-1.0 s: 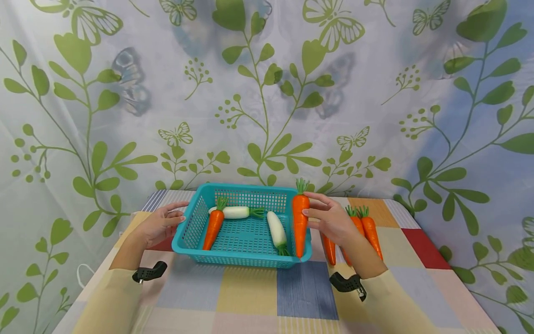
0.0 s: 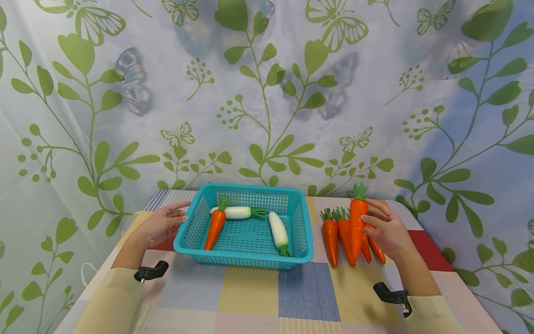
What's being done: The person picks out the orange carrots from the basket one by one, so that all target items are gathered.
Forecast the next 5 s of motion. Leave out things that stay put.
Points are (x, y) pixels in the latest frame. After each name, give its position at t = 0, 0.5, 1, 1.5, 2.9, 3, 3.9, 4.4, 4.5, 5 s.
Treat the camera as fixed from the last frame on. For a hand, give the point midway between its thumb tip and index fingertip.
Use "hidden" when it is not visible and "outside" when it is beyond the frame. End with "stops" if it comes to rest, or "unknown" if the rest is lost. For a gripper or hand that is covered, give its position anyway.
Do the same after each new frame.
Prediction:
orange carrot with green top: (357, 225) (377, 231) (384, 234) (387, 235) stops
right hand: (369, 207) (388, 216) (393, 218) (393, 219) (390, 224) (390, 224) (387, 218) (377, 217) (374, 217) (356, 219)

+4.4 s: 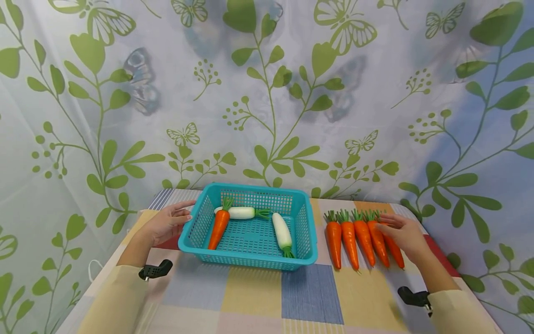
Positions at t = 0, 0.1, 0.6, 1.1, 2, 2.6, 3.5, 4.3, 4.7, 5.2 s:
right hand: (381, 221) (379, 220) (361, 222) (345, 223) (314, 221) (290, 222) (261, 212) (244, 204) (239, 199) (232, 201)

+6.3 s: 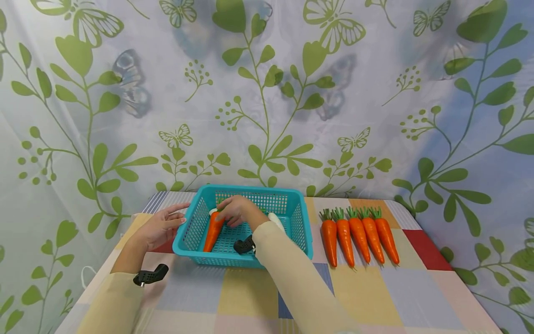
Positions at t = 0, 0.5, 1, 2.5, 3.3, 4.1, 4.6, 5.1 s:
orange carrot with green top: (214, 228) (213, 229) (214, 228) (218, 219) (229, 213) (249, 215) (263, 218) (278, 220)
right hand: (219, 214) (216, 217) (215, 218) (220, 203) (231, 197) (249, 198) (265, 199) (281, 201)

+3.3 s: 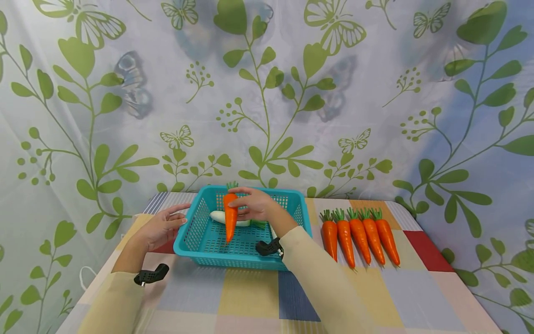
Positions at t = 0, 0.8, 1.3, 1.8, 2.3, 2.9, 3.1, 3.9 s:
orange carrot with green top: (230, 214) (249, 216) (264, 219) (279, 221) (299, 225) (322, 231) (330, 233) (360, 244)
right hand: (232, 198) (250, 198) (265, 200) (282, 202) (304, 206) (327, 213) (336, 215) (366, 226)

